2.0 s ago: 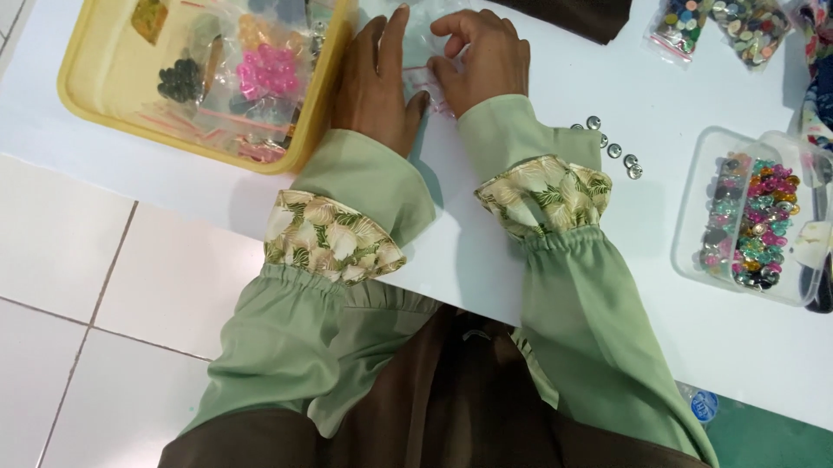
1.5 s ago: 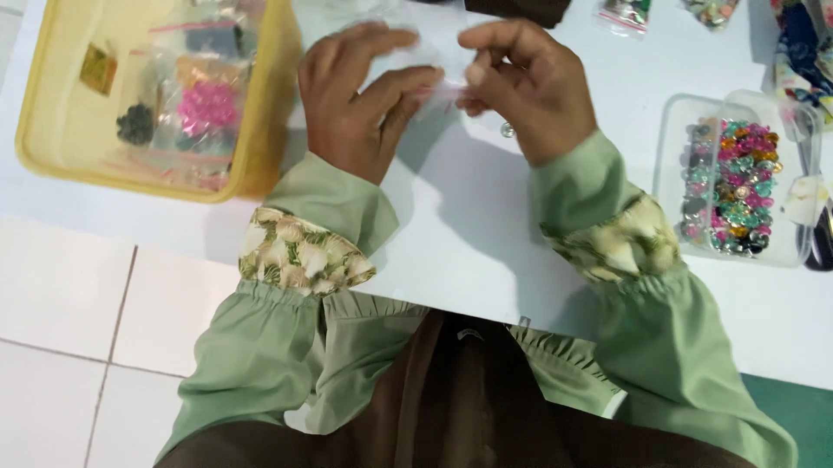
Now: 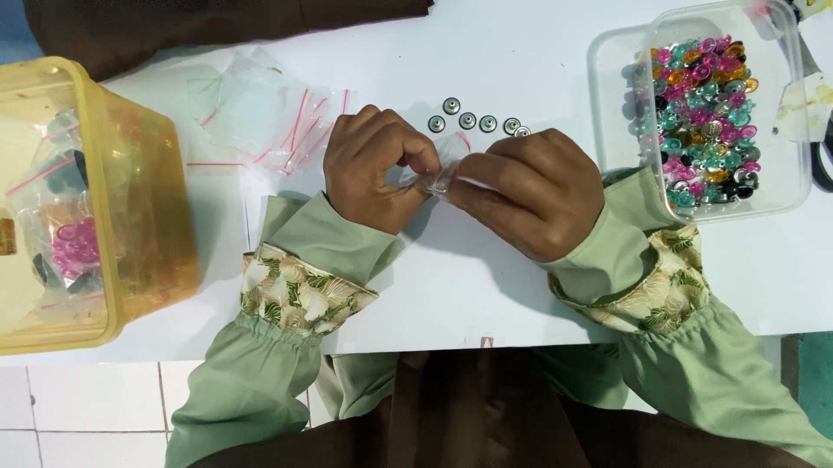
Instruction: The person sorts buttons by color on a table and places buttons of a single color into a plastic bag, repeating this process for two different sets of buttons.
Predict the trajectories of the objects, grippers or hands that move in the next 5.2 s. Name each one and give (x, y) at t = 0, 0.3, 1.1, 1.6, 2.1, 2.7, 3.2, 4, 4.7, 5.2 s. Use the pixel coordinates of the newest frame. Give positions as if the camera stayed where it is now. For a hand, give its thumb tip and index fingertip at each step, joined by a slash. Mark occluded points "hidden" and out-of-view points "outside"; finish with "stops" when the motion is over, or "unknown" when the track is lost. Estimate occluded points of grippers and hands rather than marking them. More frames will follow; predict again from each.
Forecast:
small clear zip bag with red seal: (445, 166) (431, 156) (436, 149) (366, 93) (397, 121) (415, 142) (410, 128) (423, 145) (406, 126) (403, 128)
silver button: (452, 105) (452, 105) (452, 105) (452, 105) (452, 105) (452, 105) (466, 113) (461, 121) hidden hidden
left hand: (445, 153)/(426, 173) (457, 154)/(438, 148) (452, 143)/(449, 108) (396, 98)/(366, 58) (429, 129)/(410, 85) (455, 153)/(437, 106) (438, 141)/(425, 96) (460, 162)/(445, 112) (433, 135)/(422, 91) (417, 126)/(422, 88)
right hand: (464, 181)/(447, 179) (443, 182)/(454, 170) (444, 200)/(440, 139) (450, 157)/(431, 121) (477, 136)/(455, 126) (485, 107)/(486, 116) (504, 154)/(474, 115) (495, 117)/(488, 117) (476, 137)/(455, 115) (475, 139)/(462, 141)

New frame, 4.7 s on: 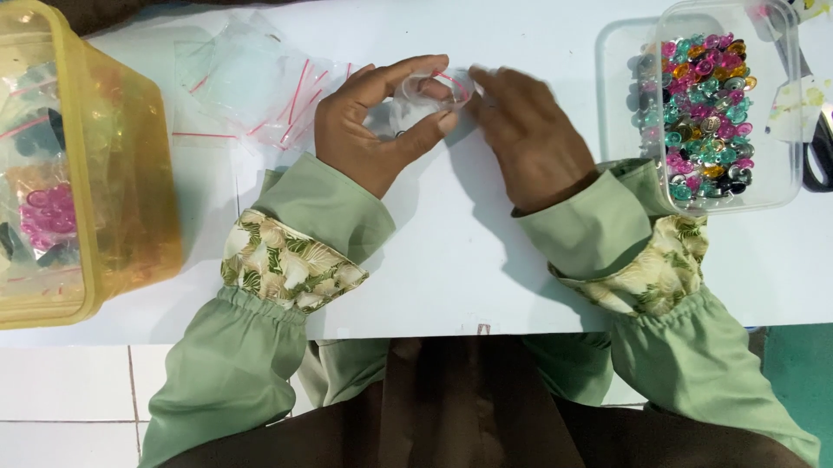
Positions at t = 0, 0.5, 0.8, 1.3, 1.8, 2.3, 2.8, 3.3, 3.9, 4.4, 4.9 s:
small clear zip bag with red seal: (424, 101) (421, 103) (427, 104) (451, 139) (424, 103) (435, 118) (429, 111) (433, 115) (450, 140) (488, 133) (489, 130)
left hand: (452, 113)/(443, 66) (438, 101)/(442, 63) (455, 116)/(448, 69) (482, 161)/(475, 104) (447, 108)/(444, 67) (463, 131)/(454, 83) (456, 120)/(451, 74) (462, 130)/(455, 81) (489, 163)/(484, 106) (482, 163)/(482, 131) (484, 169)/(478, 144)
right hand: (488, 120)/(469, 96) (486, 122)/(473, 124) (509, 107)/(487, 110) (500, 122)/(487, 125) (500, 133)/(488, 134) (508, 113)/(494, 117) (519, 118)/(518, 117) (515, 121)/(504, 123) (469, 160)/(481, 143) (526, 107)/(552, 73) (532, 104)/(531, 97)

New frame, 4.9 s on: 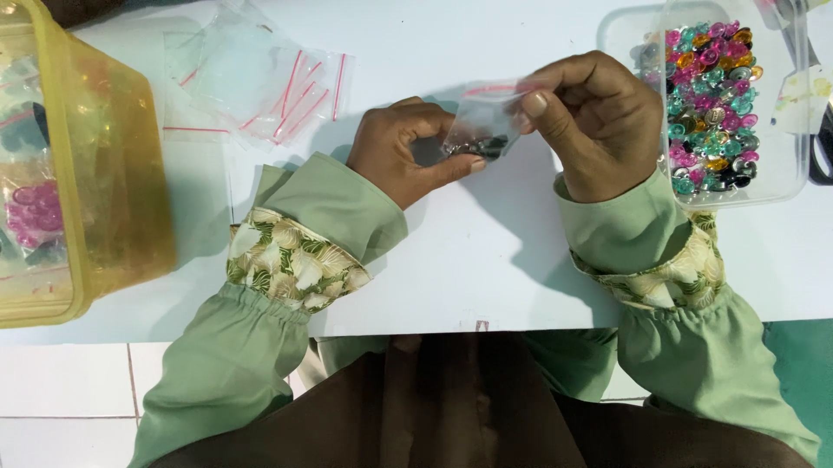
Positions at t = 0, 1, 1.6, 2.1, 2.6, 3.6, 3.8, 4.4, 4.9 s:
small clear zip bag with red seal: (485, 122) (463, 129) (467, 116) (468, 115) (496, 70) (474, 75) (476, 72) (467, 82) (463, 88)
left hand: (481, 162)/(475, 136) (444, 99)/(442, 111) (486, 153)/(473, 79) (446, 100)/(470, 95) (470, 130)/(470, 98) (468, 130)/(473, 91) (471, 130)/(477, 89) (463, 122)/(466, 85) (443, 96)/(456, 88)
right hand: (529, 94)/(528, 87) (497, 125)/(498, 122) (495, 126)/(472, 110) (478, 132)/(483, 133) (482, 137)/(498, 135) (480, 126)/(496, 137) (485, 123)/(489, 125) (478, 118)/(483, 103) (471, 111)/(471, 109)

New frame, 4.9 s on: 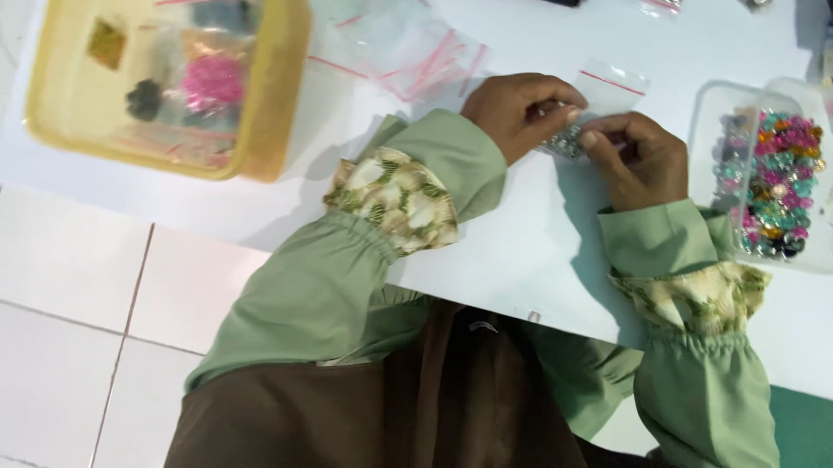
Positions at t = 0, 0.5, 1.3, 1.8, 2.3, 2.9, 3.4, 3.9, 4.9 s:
small clear zip bag with red seal: (592, 110) (397, 71) (242, 19) (336, 47) hidden hidden hidden hidden hidden
left hand: (573, 111)/(583, 109) (363, 70)/(383, 51) (253, 52)/(256, 16) (595, 152)/(619, 94) (720, 171)/(731, 183) outside outside outside (825, 157)/outside
right hand: (586, 133)/(583, 132) (414, 101)/(420, 90) (321, 114)/(265, 46) (516, 205)/(517, 176) (814, 180)/(794, 174) outside unknown

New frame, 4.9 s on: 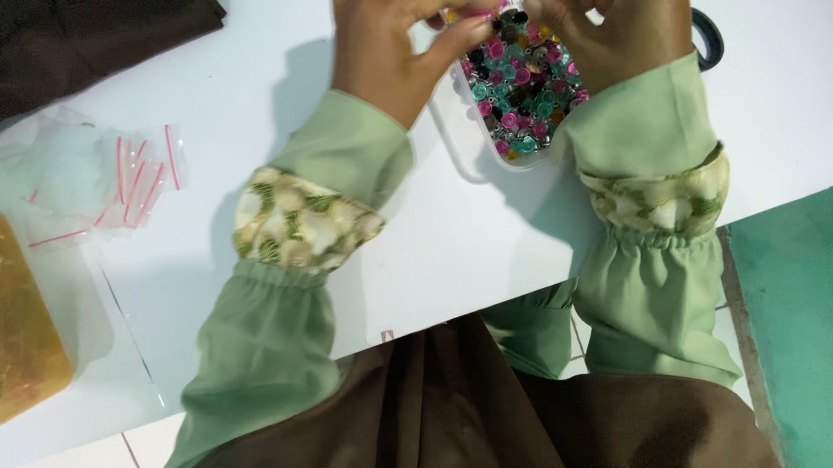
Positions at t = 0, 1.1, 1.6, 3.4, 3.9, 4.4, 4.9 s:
pink button: hidden hidden hidden hidden (254, 115) (236, 112) (236, 112)
pink button: hidden hidden hidden hidden (231, 132) (185, 128) (185, 128)
pink button: hidden hidden hidden hidden (303, 118) (255, 130) (255, 130)
left hand: (485, 25)/(485, 10) (351, 96)/(355, 64) (445, 28)/(467, 41) (391, 28)/(383, 6) (309, 119)/(290, 80) (334, 177)/(253, 56) (333, 171)/(239, 57)

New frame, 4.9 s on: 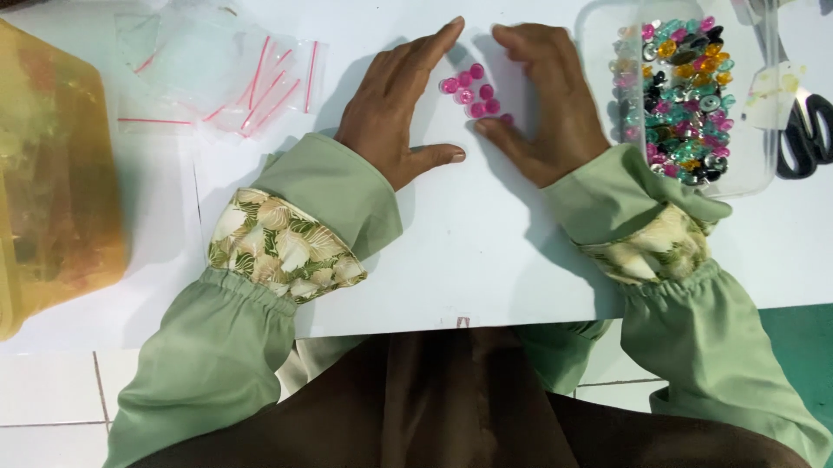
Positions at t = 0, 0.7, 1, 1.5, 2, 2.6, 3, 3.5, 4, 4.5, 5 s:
pink button: hidden hidden hidden hidden hidden hidden (417, 88) (437, 102) (434, 104) (431, 107) (439, 107)
pink button: (465, 79) (465, 79) (465, 79) (465, 79) (465, 79) (480, 80) (477, 92) stops
pink button: (476, 72) (476, 72) (476, 72) (508, 94) (510, 97) (511, 100) (512, 101) (498, 111) (493, 112) stops
pink button: (492, 105) (516, 85) hidden hidden hidden hidden (518, 86) (506, 100) (502, 113) stops
pink button: (506, 120) (532, 86) hidden hidden hidden hidden (533, 99) (512, 110) (512, 114) (509, 120) (503, 119)
left hand: (465, 162)/(452, 29) (462, 151)/(461, 33) (464, 153)/(462, 35) (462, 153)/(462, 35) (464, 153)/(461, 36) (460, 153)/(459, 35) (448, 127)/(440, 57) (471, 129)/(467, 69) (477, 125)/(474, 81) (460, 129)/(462, 72) (465, 127)/(463, 81)
right hand: (472, 116)/(499, 32) (513, 81)/(514, 74) (486, 87)/(480, 51) (494, 91)/(485, 77) (477, 99)/(449, 86) (489, 91)/(470, 86) (491, 120)/(509, 55) (492, 112)/(485, 71) (493, 121)/(496, 78) (502, 122)/(499, 86) (489, 121)/(490, 94)

